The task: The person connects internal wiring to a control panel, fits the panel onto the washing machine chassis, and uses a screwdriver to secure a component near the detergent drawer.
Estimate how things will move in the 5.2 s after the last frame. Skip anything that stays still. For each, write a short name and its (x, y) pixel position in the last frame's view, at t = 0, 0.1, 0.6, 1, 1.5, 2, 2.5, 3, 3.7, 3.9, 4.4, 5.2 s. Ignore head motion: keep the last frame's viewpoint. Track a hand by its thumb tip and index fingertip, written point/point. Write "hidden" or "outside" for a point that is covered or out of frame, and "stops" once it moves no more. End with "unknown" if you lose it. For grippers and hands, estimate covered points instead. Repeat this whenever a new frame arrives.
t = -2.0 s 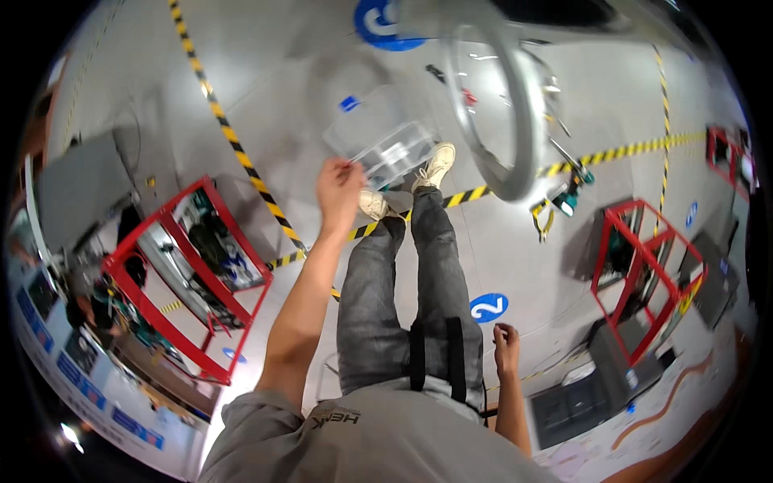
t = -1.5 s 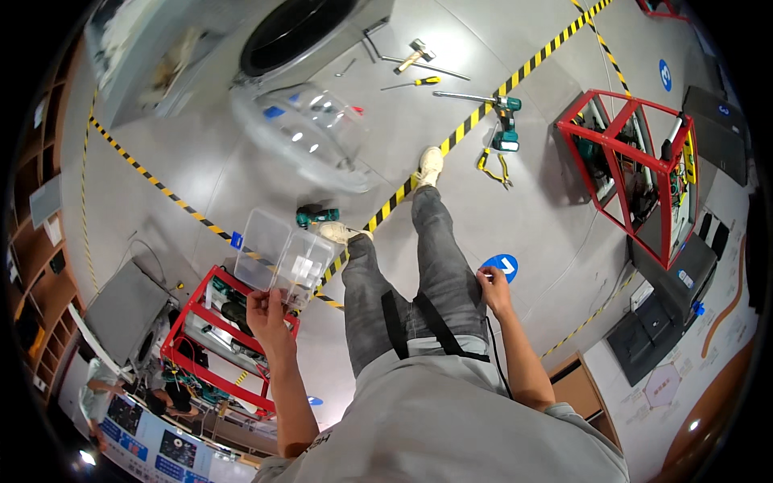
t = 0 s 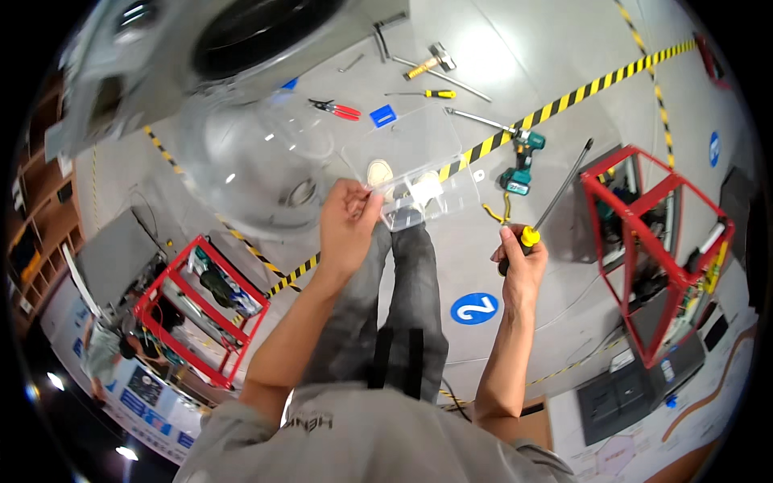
clear plastic compartment box with blue latch: (405, 181) (365, 211) (175, 325) (169, 339) (128, 313) (115, 343) (159, 379) (145, 342) (66, 91) hidden (108, 12) hidden
long screwdriver with yellow and black handle: (541, 221) (548, 259) (120, 297) (131, 284) (95, 267) (48, 308) (131, 356) (113, 326) (72, 112) (73, 154) (47, 169) (82, 256)
left hand: (385, 193)/(376, 188) (353, 223)/(342, 219) (203, 339)/(200, 334) (177, 341)/(174, 328) (139, 315)/(143, 307) (145, 353)/(148, 346) (178, 367)/(175, 359) (175, 333)/(174, 326) (71, 116)/(76, 113) (85, 50)/(91, 48) (100, 32)/(108, 34) (86, 251)/(96, 243)
right hand: (499, 226)/(502, 231) (490, 279)/(498, 273) (143, 329)/(132, 306) (141, 297)/(125, 281) (100, 276)/(86, 260) (66, 336)/(51, 306) (141, 372)/(127, 356) (126, 344)/(111, 330) (88, 188)/(97, 181) (97, 213)/(100, 221) (62, 212)/(65, 215) (85, 266)/(74, 260)

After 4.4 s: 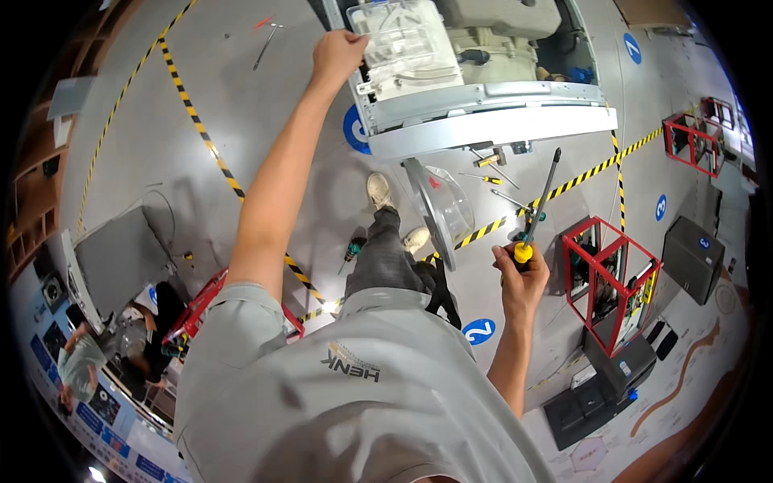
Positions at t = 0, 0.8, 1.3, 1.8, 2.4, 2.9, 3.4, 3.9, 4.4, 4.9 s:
long screwdriver with yellow and black handle: (530, 231) (428, 279) (421, 259) (435, 247) (437, 255) (455, 234) (484, 224) (481, 200) (440, 163) (431, 140)
small metal screw: hidden hidden hidden (373, 167) (381, 179) (377, 167) (410, 156) (402, 140) (366, 134) (360, 134)
left hand: (368, 40)/(359, 43) (430, 275)/(438, 270) (423, 243)/(427, 247) (364, 159)/(372, 158) (375, 173)/(378, 174) (369, 172)/(383, 166) (401, 158)/(367, 134) (398, 149)/(371, 135) (403, 150)/(373, 133) (404, 150)/(371, 132)
right hand: (496, 250)/(505, 253) (442, 286)/(455, 281) (429, 275)/(433, 256) (443, 284)/(454, 244) (449, 300)/(456, 257) (491, 286)/(511, 270) (533, 279)/(537, 261) (522, 249)/(537, 232) (470, 186)/(488, 167) (462, 148)/(469, 126)

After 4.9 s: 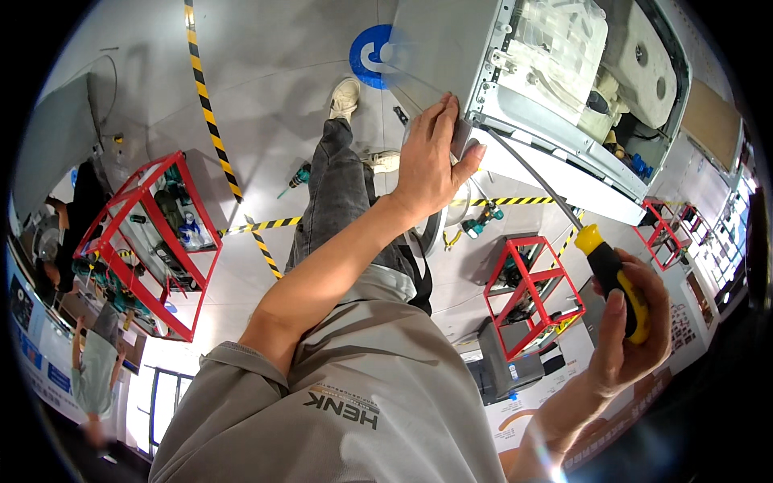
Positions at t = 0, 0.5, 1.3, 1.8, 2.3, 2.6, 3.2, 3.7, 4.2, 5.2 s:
long screwdriver with yellow and black handle: (580, 227) (587, 207) (580, 200) (569, 206) (576, 202) (574, 199) (573, 203) (574, 208) (577, 202) (613, 238)
left hand: (484, 153)/(451, 100) (484, 151)/(454, 102) (485, 150)/(455, 100) (484, 150)/(455, 100) (484, 150)/(454, 102) (484, 150)/(453, 102) (483, 149)/(456, 102) (482, 151)/(451, 101) (486, 156)/(452, 102) (480, 118)/(486, 113)
right hand: (618, 289)/(630, 264) (636, 264)/(645, 233) (621, 274)/(652, 238) (609, 281)/(649, 240) (619, 276)/(649, 242) (608, 263)/(654, 240) (610, 272)/(646, 243) (605, 275)/(626, 244) (607, 265)/(643, 230) (644, 297)/(669, 284)

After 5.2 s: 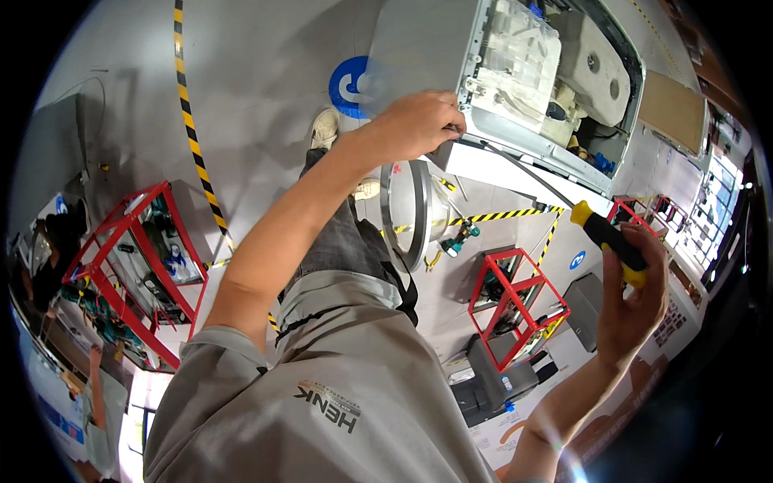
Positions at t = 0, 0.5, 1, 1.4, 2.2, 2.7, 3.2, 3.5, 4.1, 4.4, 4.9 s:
long screwdriver with yellow and black handle: (575, 209) (567, 254) (544, 263) (551, 262) (539, 270) (532, 277) (532, 291) (536, 309) (527, 322) stops
small metal screw: hidden hidden hidden hidden hidden hidden hidden (493, 101) (475, 198) (478, 201) (489, 200)
left hand: (456, 135)/(461, 130) (449, 140)/(446, 136) (436, 145)/(445, 141) (499, 72)/(498, 66) (495, 45)/(493, 41) (489, 55)/(498, 58) (508, 57)/(510, 57) (488, 100)/(487, 101) (466, 186)/(480, 191) (467, 190)/(481, 192) (471, 182)/(484, 187)
right hand: (612, 251)/(629, 233) (589, 297)/(607, 288) (564, 306)/(581, 297) (567, 306)/(586, 297) (558, 313)/(570, 305) (546, 320)/(564, 313) (545, 334)/(564, 327) (554, 358)/(567, 351) (547, 380)/(561, 370) (549, 375)/(561, 364) (533, 371)/(557, 363)

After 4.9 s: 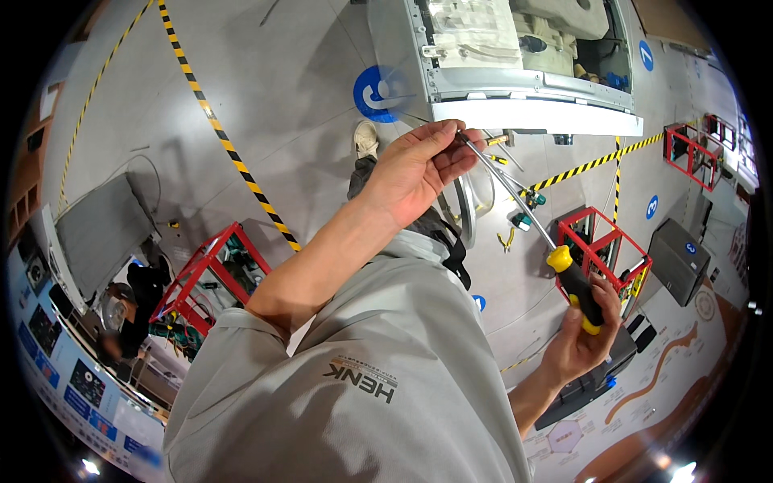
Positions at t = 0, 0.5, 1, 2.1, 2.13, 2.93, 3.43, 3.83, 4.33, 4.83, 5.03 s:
long screwdriver with yellow and black handle: (550, 244) (546, 232) (547, 175) (503, 106) (502, 106) (497, 105) (484, 98) (483, 104) (485, 93) (483, 99) (492, 101)
small metal screw: (460, 134) (459, 121) (451, 100) (419, 90) (419, 90) (416, 90) (410, 87) (411, 87) (412, 90) stops
left hand: (446, 127)/(461, 128) (444, 136)/(448, 134) (451, 136)/(418, 83) (451, 135)/(424, 92) stops
right hand: (572, 303)/(599, 290) (569, 282)/(591, 271) (574, 220)/(598, 200) (547, 126)/(553, 102) (547, 125)/(553, 101) (541, 127)/(546, 96) (538, 117)/(538, 79) (535, 131)/(530, 90) (535, 107)/(540, 80) (520, 119)/(555, 97) (531, 112)/(576, 115)

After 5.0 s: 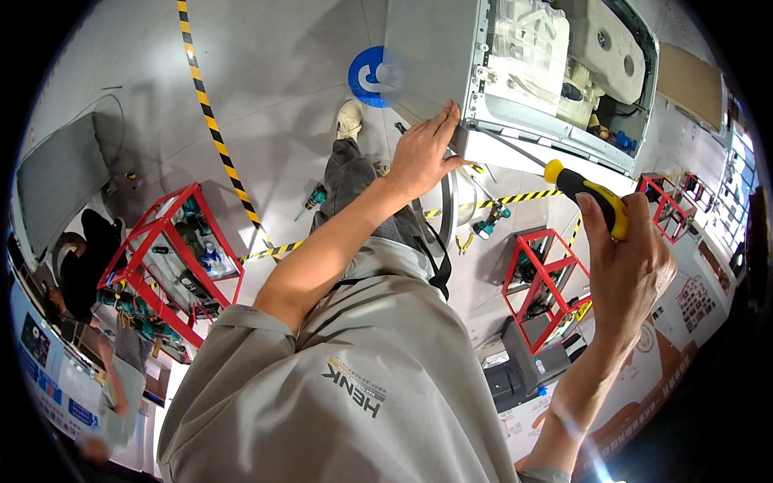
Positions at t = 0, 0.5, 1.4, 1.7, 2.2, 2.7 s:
right hand: (584, 199)/(618, 216) (577, 217)/(591, 188) (596, 196)/(619, 206) (588, 200)/(619, 199) (572, 209)/(609, 179) (576, 209)/(607, 189)

